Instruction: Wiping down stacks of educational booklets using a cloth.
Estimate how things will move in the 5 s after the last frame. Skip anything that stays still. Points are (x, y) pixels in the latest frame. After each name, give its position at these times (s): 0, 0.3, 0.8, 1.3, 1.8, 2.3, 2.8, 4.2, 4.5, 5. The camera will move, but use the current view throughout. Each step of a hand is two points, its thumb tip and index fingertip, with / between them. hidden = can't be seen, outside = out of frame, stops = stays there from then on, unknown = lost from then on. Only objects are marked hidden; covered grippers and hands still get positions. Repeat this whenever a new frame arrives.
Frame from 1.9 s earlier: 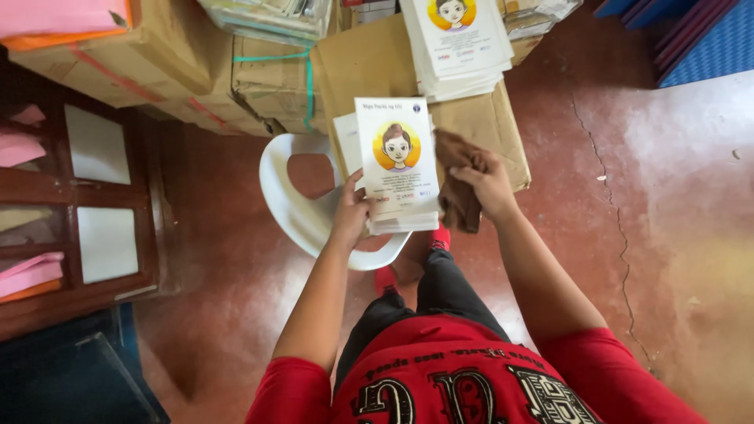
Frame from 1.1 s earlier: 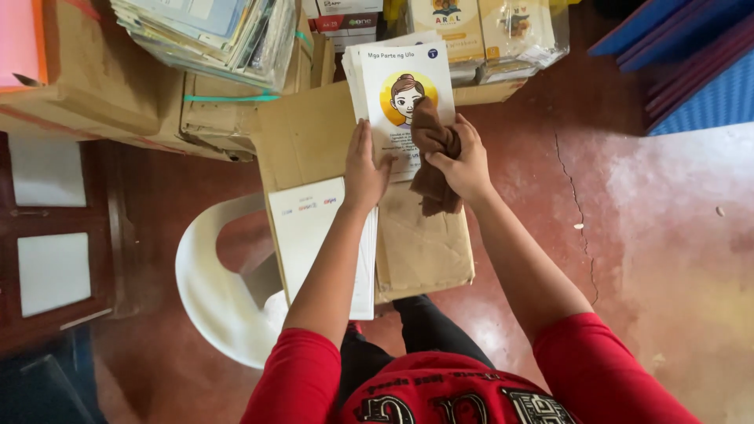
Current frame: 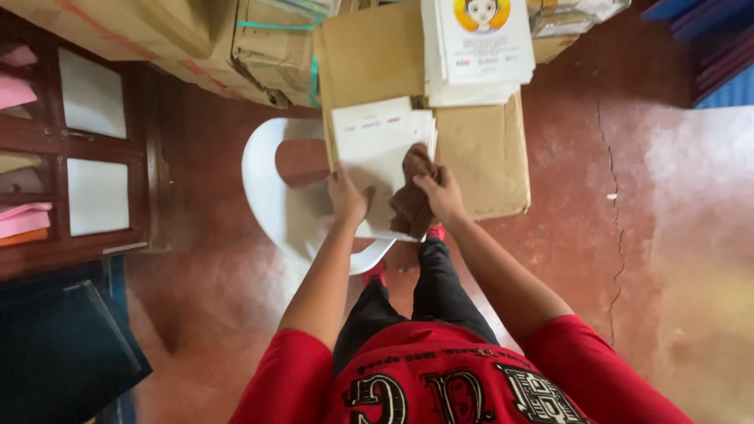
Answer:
brown cloth: (413, 192) (416, 199) (427, 197) (443, 156) (426, 107) (441, 116) (453, 134) (411, 171) (429, 134) (424, 171)
white booklet with cartoon face: (384, 174) (396, 166) (385, 163) (395, 166) (397, 167) (410, 173) (410, 171) (403, 169) stops
left hand: (375, 191)/(341, 163) (392, 202)/(361, 164) (364, 184)/(346, 170) (355, 154)/(363, 148) (364, 209)/(360, 194) (378, 214)/(372, 203) (377, 212)/(367, 204) (375, 212)/(365, 190) (377, 217)/(372, 196) (376, 211)/(366, 190)
right hand: (412, 176)/(424, 173) (411, 190)/(424, 184) (420, 203)/(441, 187) (437, 179)/(465, 142) (430, 140)/(437, 101) (412, 138)/(403, 116) (423, 157)/(416, 131) (403, 182)/(387, 147) (404, 151)/(389, 136) (405, 194)/(387, 168)

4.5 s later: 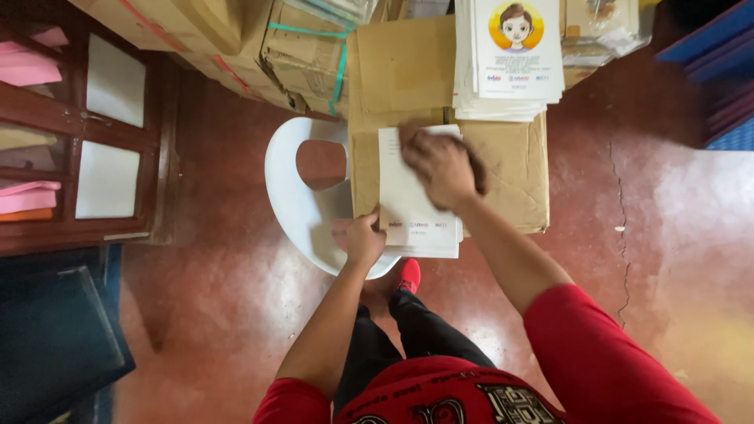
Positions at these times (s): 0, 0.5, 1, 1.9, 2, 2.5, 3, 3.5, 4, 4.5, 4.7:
brown cloth: (445, 155) (436, 191) (412, 223) (530, 167) (551, 143) (571, 103) (522, 160) (463, 141) (465, 200) (430, 200) (476, 206)
white booklet with cartoon face: (417, 188) (416, 183) (417, 172) (482, 100) (505, 78) (527, 57) (518, 38) stops
white booklet with cartoon face: hidden hidden hidden (429, 205) (429, 205) (429, 205) (429, 205) (425, 182) (426, 184) (431, 159) (432, 187)
left hand: (385, 232)/(381, 210) (384, 226)/(375, 204) (382, 212)/(381, 201) (438, 155)/(430, 122) (459, 135)/(450, 103) (484, 104)/(477, 76) (412, 204)/(394, 175) (411, 227)/(394, 193) (400, 217)/(388, 210) (417, 211)/(413, 198) (392, 186)/(400, 145)
right hand: (418, 170)/(404, 153) (415, 212)/(400, 185) (395, 218)/(379, 202) (515, 140)/(540, 120) (539, 120)/(564, 96) (568, 89)/(582, 59) (512, 183)/(521, 139) (431, 160)/(429, 135) (452, 216)/(439, 197) (423, 232)/(429, 194) (472, 209)/(480, 186)

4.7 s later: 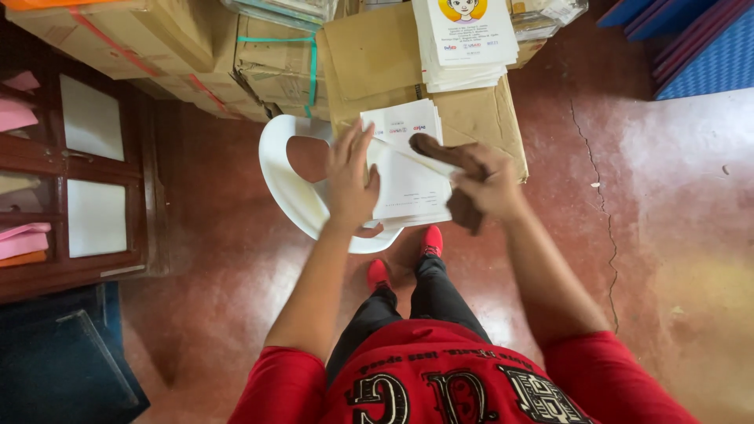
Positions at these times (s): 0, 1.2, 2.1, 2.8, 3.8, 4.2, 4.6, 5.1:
brown cloth: (457, 177) (400, 169) (462, 187) (518, 68) (398, 185) (421, 141) (413, 186) (410, 190)
white booklet with cartoon face: (412, 159) (421, 162) (414, 138) (482, 14) (465, 20) stops
white booklet with cartoon face: hidden hidden hidden (416, 182) (403, 161) (397, 167) (401, 169) (403, 162)
left hand: (375, 165)/(376, 122) (381, 204)/(377, 191) (386, 196)/(386, 174) (437, 90)/(430, 54) (380, 218)/(360, 203) (388, 216)/(371, 198) (373, 214)/(360, 193) (387, 203)/(397, 189)
right hand: (454, 180)/(458, 156) (387, 197)/(379, 168) (459, 180)/(463, 164) (503, 61)/(518, 54) (397, 208)/(388, 177) (405, 148)/(397, 125) (405, 208)/(388, 188) (411, 213)/(416, 176)

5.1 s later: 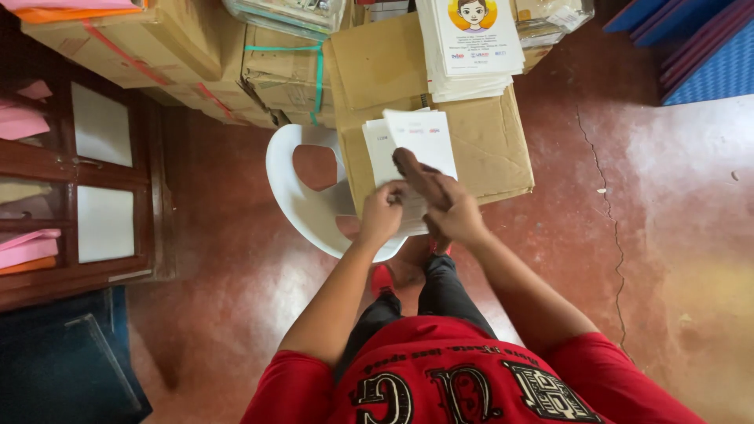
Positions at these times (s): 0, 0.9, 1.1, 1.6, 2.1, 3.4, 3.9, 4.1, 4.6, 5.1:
brown cloth: (423, 188) (401, 184) (427, 137) (412, 186) (478, 161) (546, 48) (457, 156) (402, 188) (404, 159) (450, 164)
white booklet with cartoon face: (418, 159) (417, 170) (418, 174) (423, 173) (421, 180) (487, 25) (469, 13) stops
left hand: (400, 201)/(410, 187) (374, 212)/(369, 192) (379, 215)/(375, 199) (377, 214)/(372, 199) (388, 222)/(384, 196) (453, 85)/(432, 63) (384, 188)/(366, 165) (389, 225)/(367, 201) (395, 216)/(377, 198) (392, 215)/(374, 214)
right hand: (424, 212)/(429, 174) (401, 216)/(388, 194) (419, 160)/(412, 142) (412, 204)/(399, 188) (471, 162)/(472, 164) (563, 58)/(566, 40) (483, 172)/(472, 149) (411, 215)/(409, 171) (400, 165)/(388, 137) (454, 171)/(447, 142)

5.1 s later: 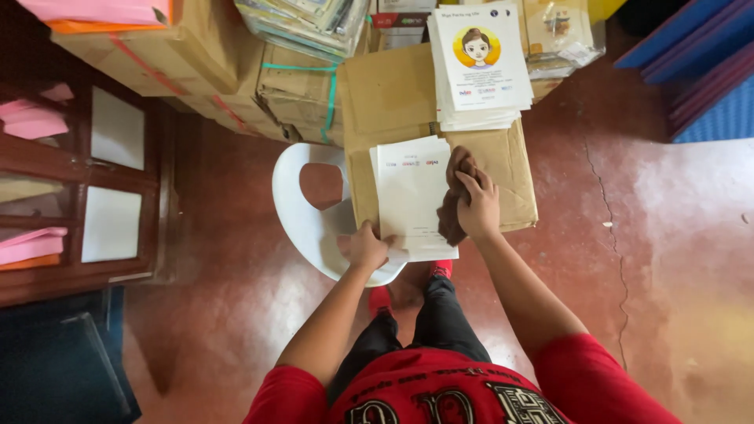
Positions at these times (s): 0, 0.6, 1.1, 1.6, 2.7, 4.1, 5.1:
brown cloth: (457, 194) (472, 184) (450, 148) (437, 157) (462, 195) (525, 70) (417, 210)
white booklet with cartoon face: (415, 198) (442, 202) (423, 189) (425, 198) (423, 192) (515, 32) (491, 53)
white booklet with cartoon face: hidden hidden hidden hidden hidden (432, 198) (421, 186)
left hand: (396, 240)/(378, 238) (372, 210)/(378, 168) (388, 229)/(382, 222) (383, 234)/(384, 237) (386, 228)/(386, 228) (468, 100)/(456, 69) (398, 237)/(382, 208)
right hand: (461, 201)/(455, 173) (477, 212)/(475, 186) (427, 181)/(448, 125) (426, 183)/(421, 155) (453, 203)/(455, 183) (520, 87)/(540, 56) (428, 240)/(411, 222)

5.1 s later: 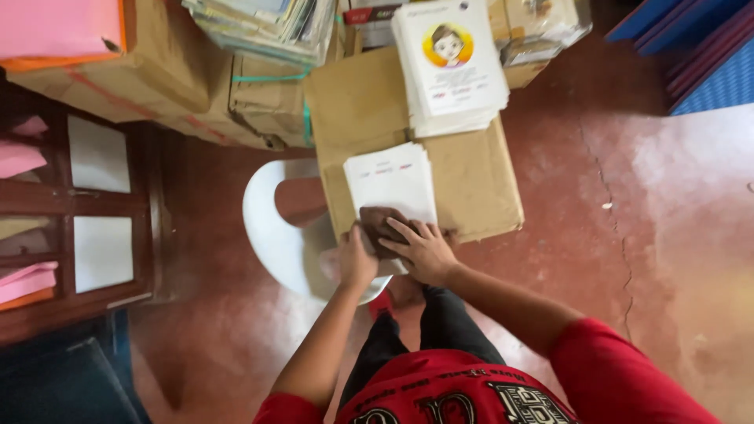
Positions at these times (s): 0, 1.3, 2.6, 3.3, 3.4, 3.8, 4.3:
brown cloth: (389, 231) (393, 243) (416, 189) (431, 186) (424, 187) (428, 223) (467, 215)
white booklet with cartoon face: (394, 203) (404, 214) (405, 218) (398, 218) (398, 217) (392, 215) (401, 191)
left hand: (375, 254)/(357, 227) (378, 260)/(376, 253) (377, 250)/(365, 223) (376, 247)/(361, 224) (370, 246)/(361, 227) (366, 246)/(357, 218) (369, 239)/(367, 210)
right hand: (403, 260)/(382, 244) (388, 287)/(386, 245) (410, 217)/(396, 195) (417, 200)/(410, 175) (402, 203)/(392, 189) (418, 238)/(400, 225) (457, 224)/(465, 200)

